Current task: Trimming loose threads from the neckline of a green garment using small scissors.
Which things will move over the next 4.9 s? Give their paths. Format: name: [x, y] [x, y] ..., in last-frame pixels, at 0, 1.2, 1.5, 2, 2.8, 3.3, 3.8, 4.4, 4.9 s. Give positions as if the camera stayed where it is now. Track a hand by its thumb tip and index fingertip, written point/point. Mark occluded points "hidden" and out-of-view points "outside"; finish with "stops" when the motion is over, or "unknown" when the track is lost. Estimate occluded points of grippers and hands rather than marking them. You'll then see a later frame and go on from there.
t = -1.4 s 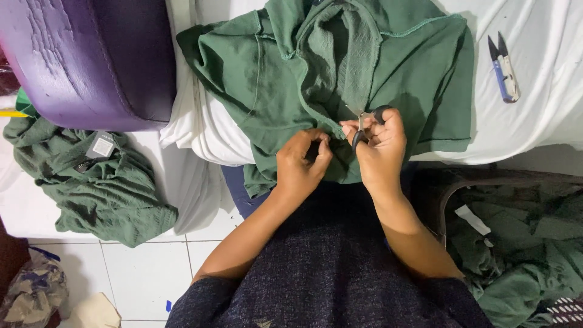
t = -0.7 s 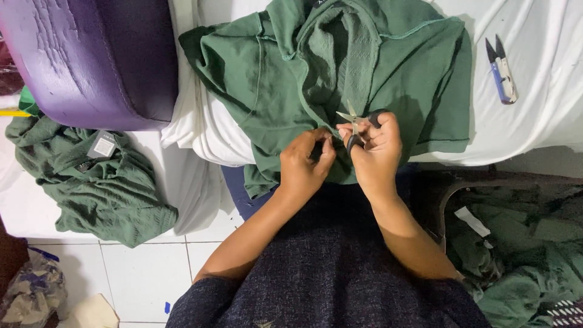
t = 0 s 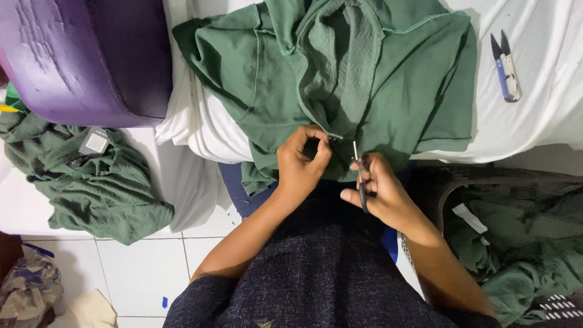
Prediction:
small black-handled scissors: [359, 173] [352, 156] [351, 154] [350, 165] [351, 120] [328, 70] [329, 71] [342, 54] [335, 94]
green garment with black hang tag: [337, 89] [332, 87] [332, 86] [332, 86] [333, 87] [333, 83] [329, 81] [327, 79] [324, 79]
left hand: [322, 139]/[324, 137] [318, 141]/[319, 141] [319, 142]/[321, 142] [321, 148]/[322, 151] [302, 91]/[297, 77] [294, 78]/[278, 61] [298, 68]/[297, 64] [293, 69]/[290, 67] [302, 74]/[290, 62]
right hand: [345, 193]/[357, 168] [345, 175]/[361, 175] [343, 169]/[363, 171] [348, 180]/[362, 174] [332, 119]/[352, 108] [316, 75]/[336, 60] [313, 75]/[337, 61] [314, 66]/[340, 58] [315, 119]/[348, 74]

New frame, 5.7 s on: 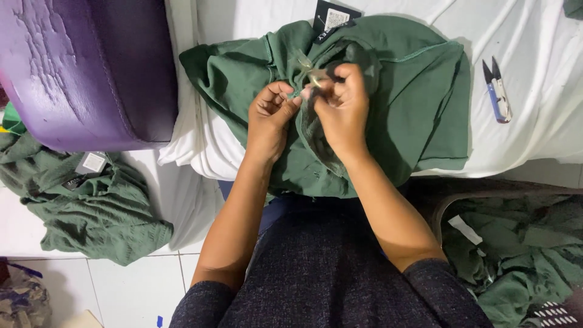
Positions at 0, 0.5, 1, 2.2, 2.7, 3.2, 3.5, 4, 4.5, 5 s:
small black-handled scissors: [317, 78] [312, 97] [344, 102] [309, 100] [337, 106] [349, 107] [338, 137] [324, 137] [320, 136] [315, 128]
left hand: [301, 98]/[292, 89] [299, 97]/[290, 88] [297, 100]/[287, 90] [302, 106]/[288, 89] [299, 105]/[286, 85] [308, 107]/[300, 94] [300, 98]/[298, 97] [287, 101]/[289, 105] [286, 104]/[288, 108] [287, 110]/[290, 114]
right hand: [308, 87]/[331, 76] [308, 103]/[330, 88] [326, 102]/[352, 91] [308, 103]/[330, 92] [315, 110]/[340, 99] [328, 115]/[355, 107] [326, 145]/[329, 149] [320, 144]/[322, 164] [317, 142]/[322, 164] [314, 131]/[319, 155]

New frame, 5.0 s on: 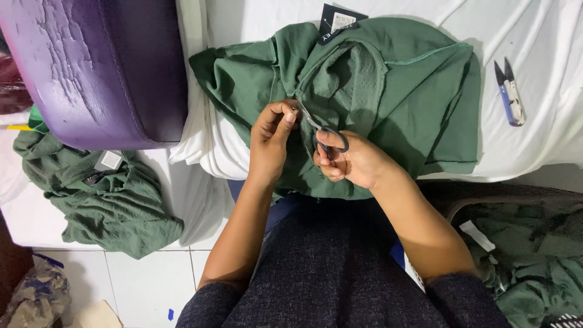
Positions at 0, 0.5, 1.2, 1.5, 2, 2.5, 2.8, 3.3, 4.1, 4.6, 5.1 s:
small black-handled scissors: [319, 128] [367, 112] [318, 100] [306, 111] [340, 115] [343, 119] [347, 136] [342, 128] [342, 121] [349, 101] [356, 103]
left hand: [291, 111]/[294, 114] [296, 171]/[293, 186] [302, 115]/[305, 114] [301, 117]/[304, 119] [308, 115]/[310, 115] [307, 113]/[308, 113] [308, 113]/[310, 113] [310, 115]/[312, 113] [313, 117]/[316, 113] [317, 116]/[308, 99] [317, 115]/[308, 100]
right hand: [318, 131]/[323, 155] [344, 132]/[351, 126] [310, 114]/[334, 95] [314, 110]/[328, 99] [328, 114]/[351, 103] [337, 131]/[365, 124] [354, 149]/[369, 134] [358, 137]/[369, 131] [323, 135]/[350, 122] [324, 117]/[342, 106] [329, 118]/[346, 109]

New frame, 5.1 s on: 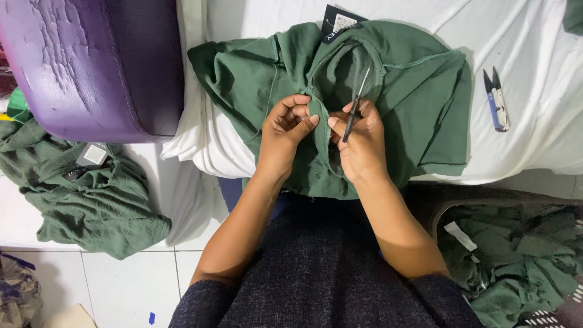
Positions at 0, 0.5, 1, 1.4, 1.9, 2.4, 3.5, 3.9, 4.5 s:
small black-handled scissors: [355, 105] [322, 125] [359, 117] [323, 118] [347, 131] [322, 139] [355, 136] [319, 136] [350, 133]
left hand: [317, 115]/[308, 99] [316, 116]/[307, 101] [317, 118]/[307, 104] [318, 120]/[307, 106] [316, 118]/[304, 106] [315, 119]/[303, 107] [313, 118]/[301, 109] [319, 125]/[305, 105] [315, 125]/[302, 99]
right hand: [328, 118]/[346, 109] [328, 118]/[339, 117] [339, 116]/[362, 108] [330, 118]/[342, 112] [336, 121]/[349, 116] [328, 120]/[334, 126] [339, 127]/[355, 123] [329, 122]/[338, 123] [356, 141]/[376, 133]

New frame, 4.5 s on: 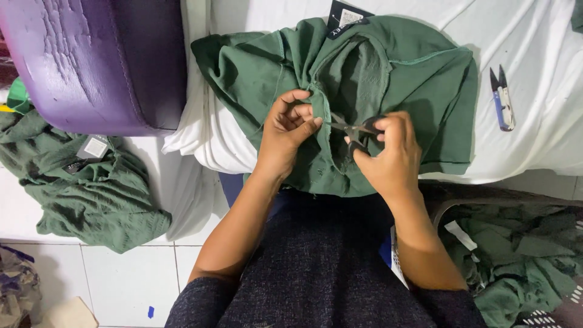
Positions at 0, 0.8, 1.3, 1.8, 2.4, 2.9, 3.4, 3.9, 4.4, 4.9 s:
small black-handled scissors: [353, 130] [355, 133] [361, 130] [319, 127] [350, 113] [352, 129] [348, 128] [358, 128] [348, 133] [346, 131]
left hand: [318, 121]/[306, 95] [319, 121]/[305, 93] [322, 122]/[306, 93] [324, 123]/[308, 96] [327, 121]/[312, 95] [321, 116]/[309, 106] [323, 117]/[319, 108] [322, 116]/[317, 107] [323, 117]/[316, 105] [321, 115]/[313, 104]
right hand: [359, 138]/[379, 130] [371, 134]/[382, 138] [355, 134]/[375, 127] [338, 116]/[342, 115] [337, 118]/[355, 106] [355, 130]/[375, 127] [362, 140]/[376, 134] [364, 136]/[379, 136] [357, 148]/[372, 143] [359, 144]/[372, 141]

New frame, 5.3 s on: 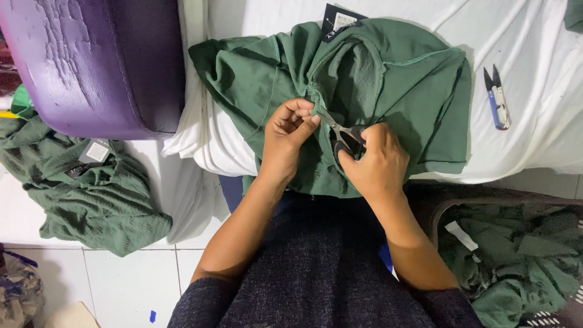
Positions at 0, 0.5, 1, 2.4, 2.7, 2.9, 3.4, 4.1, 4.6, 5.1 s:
small black-handled scissors: [341, 131] [344, 132] [329, 109] [331, 113] [309, 116] [327, 113] [327, 115] [333, 117] [364, 124] [352, 140]
right hand: [348, 143]/[366, 143] [345, 143]/[364, 146] [326, 115]/[343, 106] [331, 113]/[344, 109] [323, 105]/[335, 108] [332, 116]/[345, 109] [330, 114]/[342, 111] [337, 119]/[349, 115] [349, 118]/[367, 121] [360, 155]/[378, 145]

